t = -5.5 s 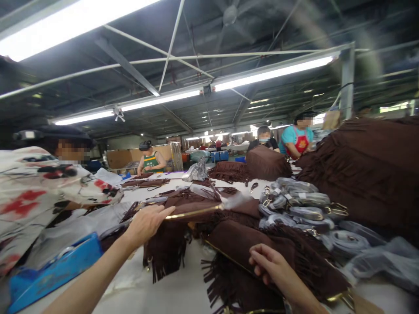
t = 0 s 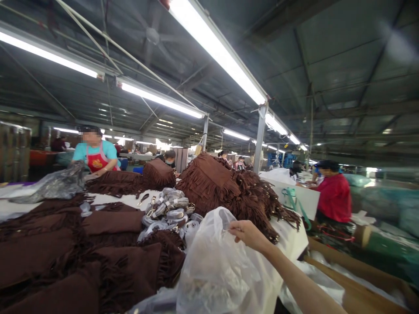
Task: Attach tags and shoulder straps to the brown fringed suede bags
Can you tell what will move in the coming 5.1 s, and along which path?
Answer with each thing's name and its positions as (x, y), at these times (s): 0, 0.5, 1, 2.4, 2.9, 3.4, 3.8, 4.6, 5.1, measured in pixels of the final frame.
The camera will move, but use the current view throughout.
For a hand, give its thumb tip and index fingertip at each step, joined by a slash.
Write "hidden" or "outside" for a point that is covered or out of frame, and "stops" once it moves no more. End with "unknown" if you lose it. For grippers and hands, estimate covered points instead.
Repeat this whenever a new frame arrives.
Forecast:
brown fringed suede bag: (36, 257) (36, 257) (36, 257) outside outside outside outside outside outside
kraft hang tag with white string: hidden (232, 206) hidden outside outside outside hidden hidden outside
translucent white plastic bag: (219, 266) (216, 257) stops
right hand: (229, 231)/(228, 237) (233, 207)/(230, 211) unknown

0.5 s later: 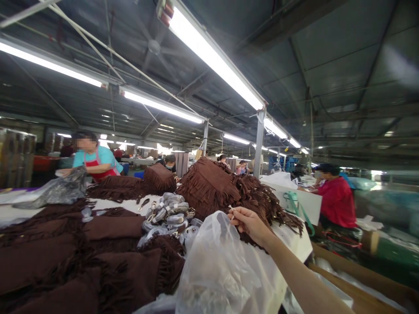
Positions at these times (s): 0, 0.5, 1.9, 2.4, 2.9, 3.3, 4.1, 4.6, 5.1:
brown fringed suede bag: (36, 263) (36, 263) outside outside outside outside outside outside outside
kraft hang tag with white string: (231, 210) hidden outside outside outside hidden hidden outside outside

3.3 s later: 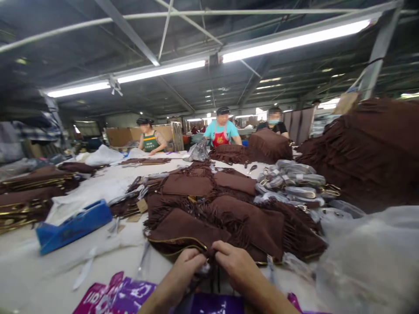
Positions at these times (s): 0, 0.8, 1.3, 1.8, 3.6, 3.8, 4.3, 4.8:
brown fringed suede bag: (185, 234) (184, 232) (183, 232) (181, 225) (179, 181) (178, 226) (168, 226) (171, 224)
kraft hang tag with white string: hidden hidden (240, 290) (237, 277) hidden hidden (231, 255) hidden

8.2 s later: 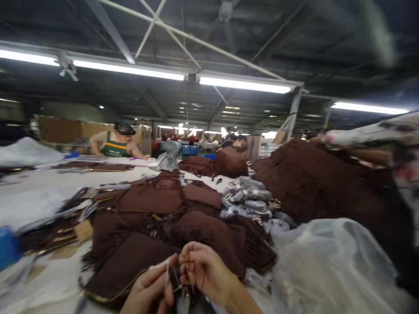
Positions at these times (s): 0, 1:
left hand: (167, 274)/(174, 265) (172, 287)/(169, 290)
right hand: (183, 262)/(178, 262) outside/(168, 292)

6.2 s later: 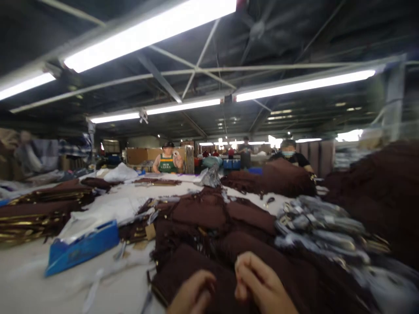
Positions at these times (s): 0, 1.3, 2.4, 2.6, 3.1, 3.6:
brown fringed suede bag: (190, 270) (202, 278) (216, 289) (209, 283) (200, 273) (203, 269)
left hand: (208, 283)/(211, 278) outside (196, 272)/(199, 279) (194, 270)/(200, 274) (218, 306)/outside outside/(232, 300)
right hand: (242, 259)/(243, 278) outside outside outside (230, 284)/(229, 299) (235, 286)/(233, 299)

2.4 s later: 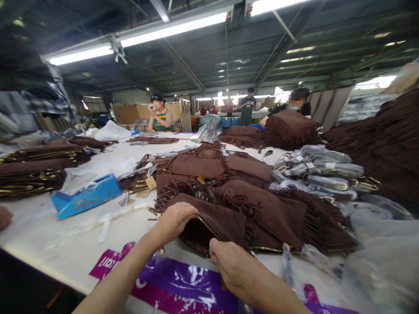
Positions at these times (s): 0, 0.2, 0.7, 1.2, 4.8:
brown fringed suede bag: (213, 223) (207, 220) (199, 213) (201, 210) (200, 213)
left hand: (194, 213)/(197, 217) (193, 212)/(199, 214) (215, 234)/(221, 241) (218, 239)/(227, 229) (211, 184)/(212, 180)
right hand: (220, 256)/(213, 267) (218, 246)/(213, 258) (228, 222)/(227, 232) (232, 221)/(229, 231) (209, 241)/(209, 239)

